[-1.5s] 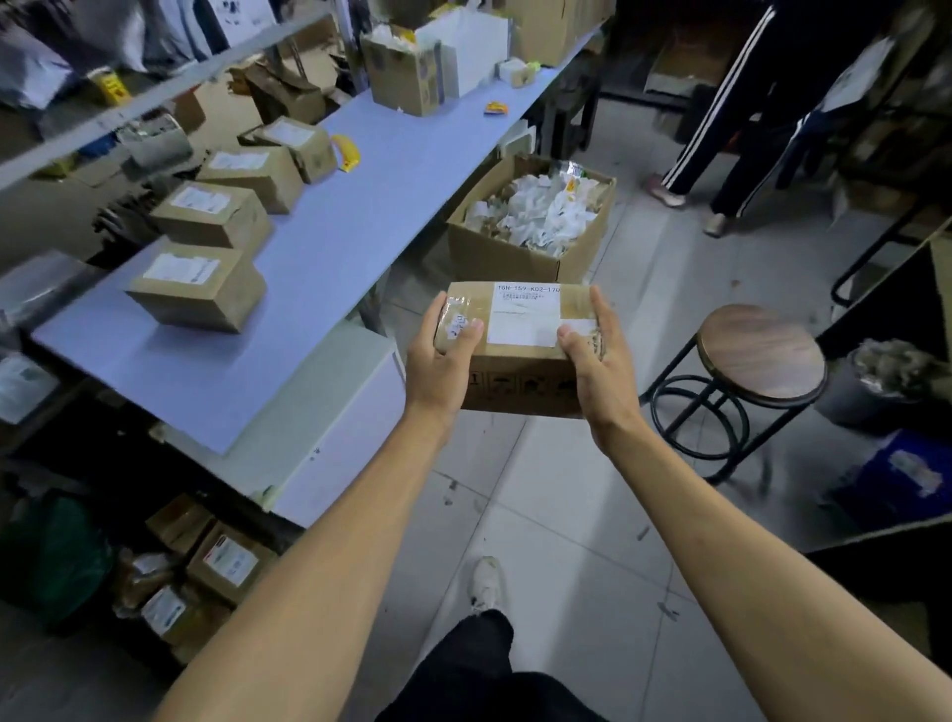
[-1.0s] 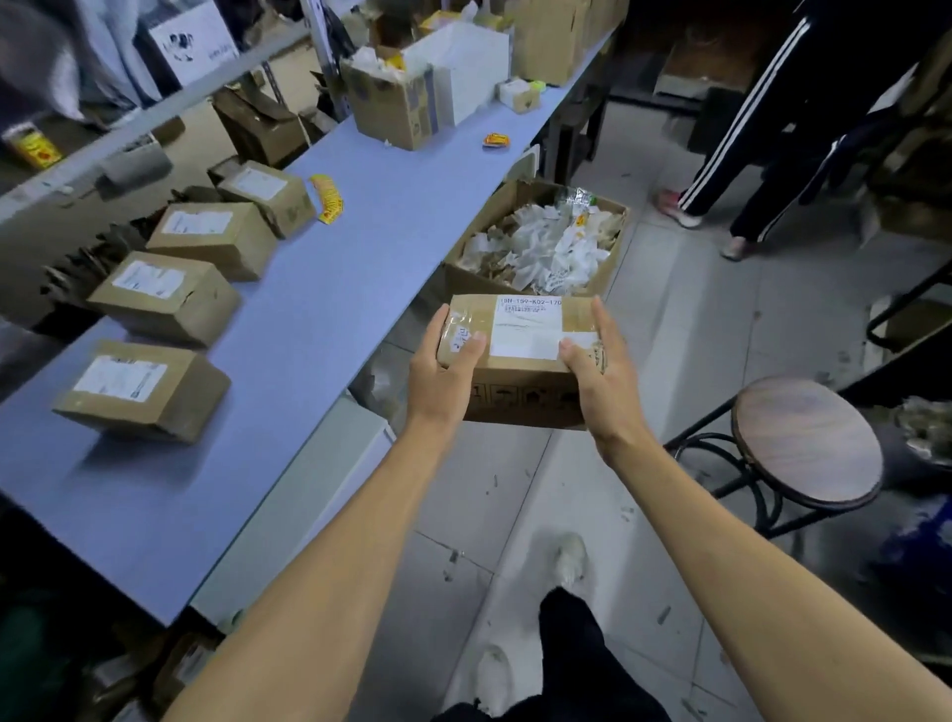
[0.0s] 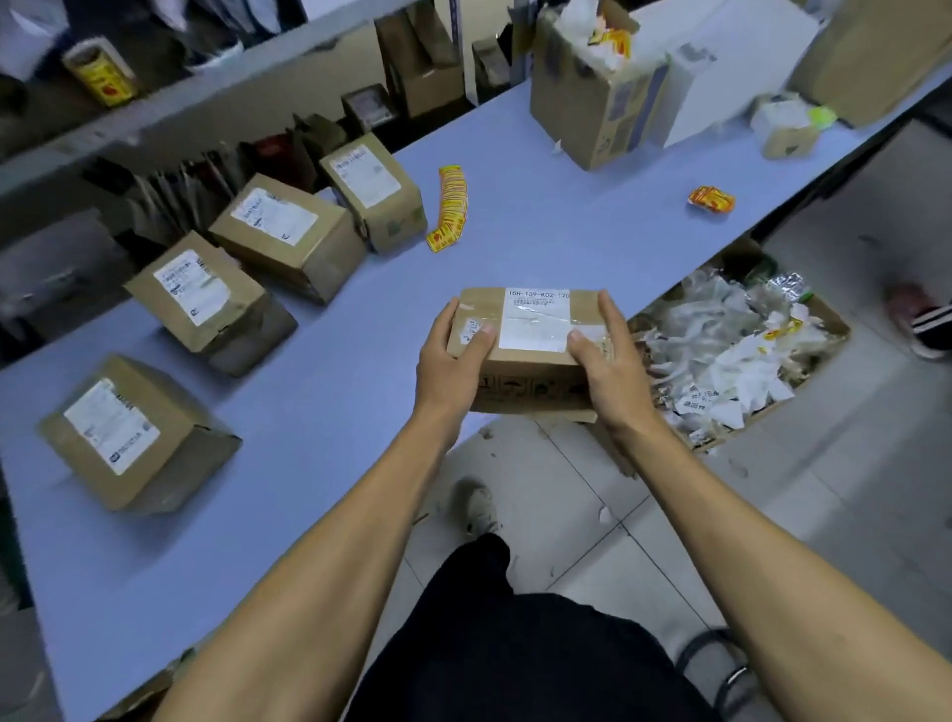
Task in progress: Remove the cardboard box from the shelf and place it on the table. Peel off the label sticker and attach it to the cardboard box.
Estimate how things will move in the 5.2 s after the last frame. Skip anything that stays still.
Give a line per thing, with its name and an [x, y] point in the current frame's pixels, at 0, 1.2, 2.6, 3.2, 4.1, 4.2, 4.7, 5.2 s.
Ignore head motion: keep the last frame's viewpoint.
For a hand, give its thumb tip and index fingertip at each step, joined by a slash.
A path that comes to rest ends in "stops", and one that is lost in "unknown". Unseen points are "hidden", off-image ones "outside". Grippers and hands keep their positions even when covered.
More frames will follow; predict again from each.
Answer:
taped cardboard box with white label: [531, 347] [449, 294] [445, 304] stops
yellow and red fragile sticker: hidden [456, 197] [442, 225] [446, 231] [456, 191] [456, 187] [430, 207] [430, 220]
left hand: [486, 327]/[459, 298] [427, 290]/[384, 290] [455, 265]/[425, 247] [457, 267]/[426, 250] [474, 211]/[446, 202] [470, 202]/[450, 190] [437, 210]/[439, 204] [442, 208]/[441, 205]
right hand: [570, 331]/[599, 287] [478, 262]/[474, 228] [455, 244]/[435, 227] [449, 237]/[443, 235] [460, 185]/[454, 183] [453, 186]/[444, 188] [450, 204]/[449, 207] [435, 190]/[437, 201]

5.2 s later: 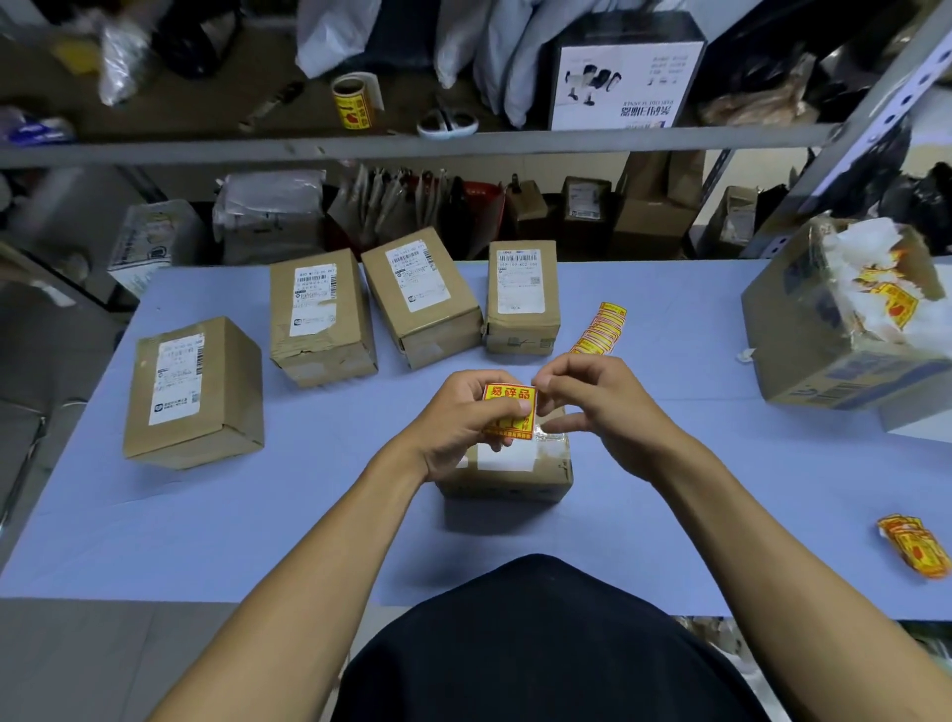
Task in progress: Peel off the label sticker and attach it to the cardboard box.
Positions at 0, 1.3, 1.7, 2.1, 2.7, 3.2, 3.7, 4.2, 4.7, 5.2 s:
yellow and red fragile sticker: [509, 411] [485, 398] [527, 377] [535, 402] [528, 412] [520, 419] [518, 420] [541, 406] [537, 419] [551, 457]
white sticker backing paper: hidden hidden hidden hidden [587, 416] [609, 481] hidden hidden hidden hidden
left hand: [531, 404]/[531, 403] [513, 392]/[509, 400] [524, 370]/[498, 356] [536, 395]/[536, 400] [503, 407]/[513, 414] [494, 414]/[501, 416] [499, 419]/[501, 418] [508, 416]/[509, 422] [524, 423]/[525, 429] [538, 450]/[535, 460]
right hand: [538, 380]/[532, 392] [515, 390]/[508, 404] [538, 378]/[532, 386] [538, 393]/[538, 403] [619, 417]/[608, 429] [633, 483]/[635, 497] [553, 434]/[538, 417] [545, 418]/[548, 415] [550, 429]/[551, 419] [562, 452]/[563, 462]

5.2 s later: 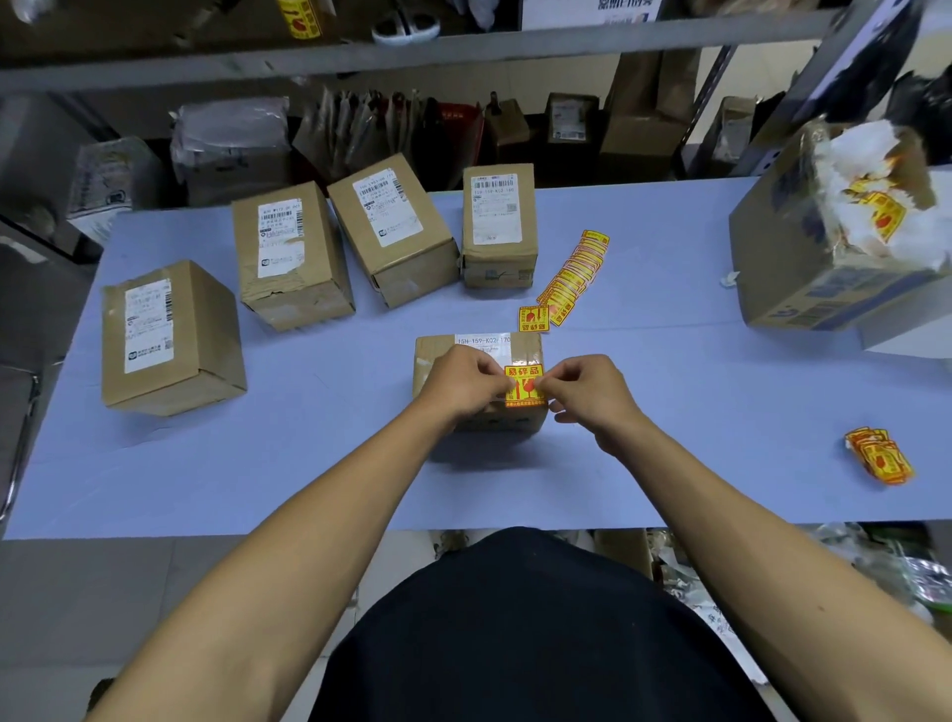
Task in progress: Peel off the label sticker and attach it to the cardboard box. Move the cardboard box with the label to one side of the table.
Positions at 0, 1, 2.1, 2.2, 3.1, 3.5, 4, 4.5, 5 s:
taped cardboard box with white label: [479, 383] [479, 383] [478, 375] [478, 375] [635, 285] [671, 284] [667, 284] [674, 276] [686, 280]
yellow and red fragile sticker: [524, 386] [527, 393] [527, 397] [528, 396] [685, 315] [722, 304] [716, 301] [720, 293] [732, 287]
left hand: [512, 380]/[508, 389] [515, 378]/[485, 382] [447, 359]/[438, 359] [446, 358]/[442, 357] [612, 250]/[607, 254] [656, 245]/[655, 251] [658, 244]/[649, 249] [665, 232]/[642, 194] [545, 241]/[513, 196]
right hand: [536, 380]/[537, 390] [538, 384]/[557, 402] [507, 359]/[513, 350] [508, 357]/[515, 347] [688, 268]/[682, 264] [728, 259]/[719, 260] [719, 258]/[715, 260] [727, 242]/[757, 221] [613, 249]/[624, 194]

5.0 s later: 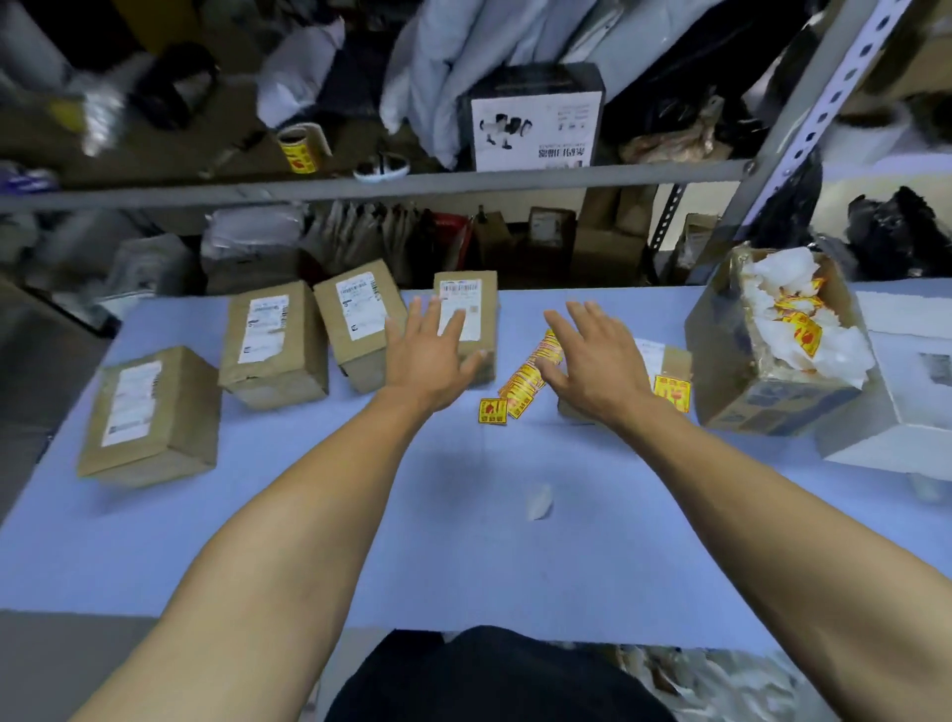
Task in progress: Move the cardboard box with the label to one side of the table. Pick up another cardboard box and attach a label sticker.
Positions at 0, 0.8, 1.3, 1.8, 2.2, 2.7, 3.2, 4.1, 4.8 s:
small cardboard box with barcode label: [466, 320] [466, 320] [463, 315] [467, 322] [466, 319] [433, 422] [411, 471] stops
yellow and red fragile sticker: [492, 411] [492, 411] [492, 411] [492, 411] [492, 411] [492, 411] [492, 411] [488, 408] [417, 442]
left hand: [480, 346]/[456, 306] [410, 337]/[404, 306] [447, 281]/[421, 274] [461, 286]/[459, 302] [460, 285]/[460, 299] [424, 388]/[429, 399] [403, 432]/[407, 442] [427, 452]/[419, 410] [415, 430]/[418, 420]
right hand: [539, 356]/[552, 308] [458, 348]/[476, 308] [478, 287]/[508, 278] [474, 292]/[476, 297] [474, 288]/[472, 291] [439, 395]/[438, 390] [418, 441]/[419, 437] [494, 411]/[501, 416] [426, 443]/[425, 439]

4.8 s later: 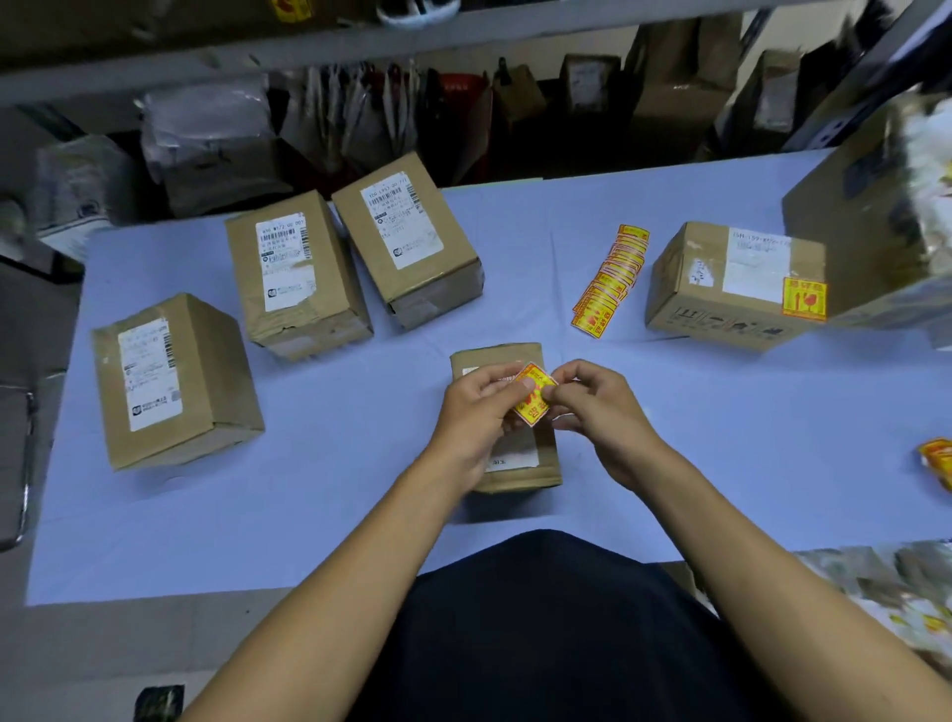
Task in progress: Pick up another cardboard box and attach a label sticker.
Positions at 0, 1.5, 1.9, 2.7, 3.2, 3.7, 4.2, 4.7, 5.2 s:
yellow and red fragile sticker: [533, 395] [484, 433] [480, 427] [518, 390] [489, 387] [492, 375] [533, 375] [532, 424] [539, 442]
white sticker backing paper: hidden hidden hidden [535, 388] [598, 431] [646, 427] [646, 427] hidden hidden
left hand: [530, 382]/[529, 369] [515, 419]/[511, 424] [510, 412]/[511, 406] [508, 383]/[522, 395] [459, 391]/[470, 398] [468, 387]/[474, 391] [464, 370]/[474, 375] [517, 416]/[517, 425] [517, 437]/[525, 447]
right hand: [543, 394]/[547, 393] [517, 422]/[514, 437] [512, 417]/[513, 437] [550, 392]/[540, 407] [621, 435]/[615, 441] [548, 396]/[546, 364] [540, 381]/[539, 380] [538, 420]/[539, 418] [558, 441]/[559, 445]

